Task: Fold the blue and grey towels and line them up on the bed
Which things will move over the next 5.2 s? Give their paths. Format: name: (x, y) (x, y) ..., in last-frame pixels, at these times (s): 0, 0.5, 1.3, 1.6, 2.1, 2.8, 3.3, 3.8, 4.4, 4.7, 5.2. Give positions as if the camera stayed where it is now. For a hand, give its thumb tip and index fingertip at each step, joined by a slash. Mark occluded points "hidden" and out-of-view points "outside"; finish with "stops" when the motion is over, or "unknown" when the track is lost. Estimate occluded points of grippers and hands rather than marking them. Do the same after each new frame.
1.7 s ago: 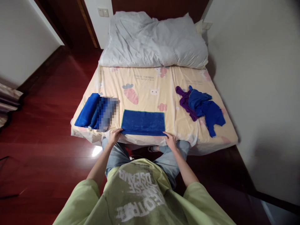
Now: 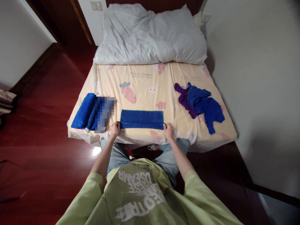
left hand: (119, 123)/(120, 123) (120, 123)/(120, 124) (124, 129)/(126, 123) (122, 127)/(126, 121) (118, 131)/(122, 126) (119, 123)/(119, 123) (119, 122)/(119, 122) (120, 122)/(119, 121) (121, 126)/(123, 123) (121, 127)/(125, 121) (119, 126)/(121, 124)
right hand: (164, 124)/(163, 125) (164, 124)/(163, 126) (163, 130)/(159, 125) (164, 129)/(159, 124) (164, 131)/(161, 127) (163, 124)/(163, 126) (163, 123)/(163, 126) (163, 123)/(163, 127) (162, 127)/(160, 124) stops

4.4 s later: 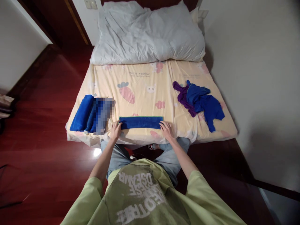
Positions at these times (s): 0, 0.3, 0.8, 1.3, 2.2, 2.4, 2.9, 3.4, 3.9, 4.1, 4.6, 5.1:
blue towel with green trim: (141, 122) (141, 122) (141, 124) (141, 122) (141, 122) (141, 122) (141, 122) (137, 122) (104, 117) (95, 118) stops
left hand: (120, 127)/(123, 124) (120, 129)/(124, 122) (119, 128)/(120, 125) (119, 123)/(118, 121) (120, 122)/(118, 121) (119, 122)/(118, 121) (122, 127)/(125, 122) (117, 131)/(120, 130) (93, 143)/(97, 138) (89, 142)/(92, 138) (92, 140)/(94, 138) (103, 153)/(106, 151)
right hand: (162, 127)/(159, 124) (163, 128)/(158, 123) (162, 126)/(160, 124) (160, 120)/(162, 120) (160, 119)/(163, 118) (161, 121)/(160, 119) (160, 125)/(156, 122) (159, 115)/(155, 115) (114, 95)/(113, 97) (104, 97)/(103, 98) (101, 98)/(101, 100) (129, 111)/(125, 108)

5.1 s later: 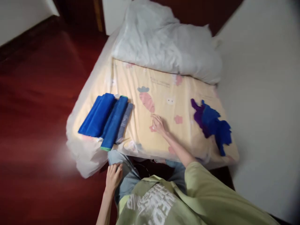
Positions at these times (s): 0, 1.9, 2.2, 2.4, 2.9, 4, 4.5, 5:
long royal blue towel: (223, 134) hidden (229, 135) (207, 143) (163, 149) (142, 158) (133, 155) (142, 146)
left hand: (120, 167)/(123, 165) (147, 183)/(152, 181) (151, 177)/(156, 174) (157, 169)/(156, 160) (150, 169)/(154, 160) (139, 212)/(135, 194) (118, 220)/(117, 199) unknown

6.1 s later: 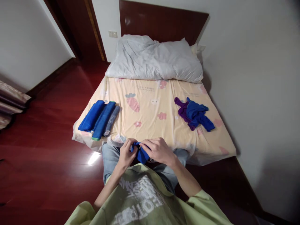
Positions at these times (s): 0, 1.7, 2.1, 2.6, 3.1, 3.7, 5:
long royal blue towel: (141, 153) (155, 132) (165, 103) (157, 113) (151, 130) stops
left hand: (135, 146)/(138, 143) (98, 107)/(101, 108) (111, 74)/(112, 76) (112, 118)/(117, 116) (112, 139)/(115, 140) (123, 114)/(124, 114) (124, 109)/(124, 109)

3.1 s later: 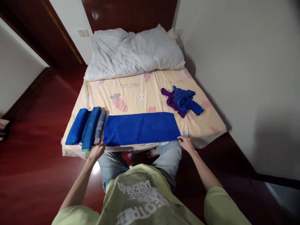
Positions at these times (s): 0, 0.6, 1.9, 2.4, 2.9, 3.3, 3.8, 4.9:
left hand: (104, 147)/(107, 147) (110, 119)/(112, 118) (111, 113)/(111, 113) (112, 112)/(111, 110) (120, 115)/(113, 112) (125, 122)/(120, 117) (117, 131)/(113, 125) (126, 161)/(128, 160)
right hand: (180, 140)/(177, 139) (172, 116)/(170, 114) (173, 109)/(173, 109) (174, 108)/(173, 108) (169, 111)/(173, 109) (162, 120)/(166, 115) (175, 126)/(178, 121) (150, 147)/(151, 146)

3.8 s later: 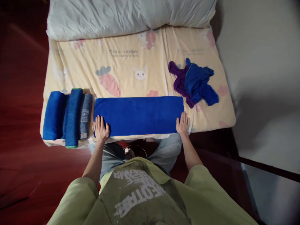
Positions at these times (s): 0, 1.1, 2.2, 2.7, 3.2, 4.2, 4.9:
left hand: (107, 124)/(102, 116) (120, 156)/(123, 154) (120, 158)/(122, 154) (125, 147)/(128, 147) (143, 99)/(141, 100) (141, 97)/(141, 100) (140, 93)/(140, 96)
right hand: (179, 118)/(183, 112) (148, 142)/(148, 141) (144, 134)/(143, 131) (143, 134)/(143, 131) (143, 134)/(142, 133) (143, 135)/(142, 134) (148, 136)/(148, 137)

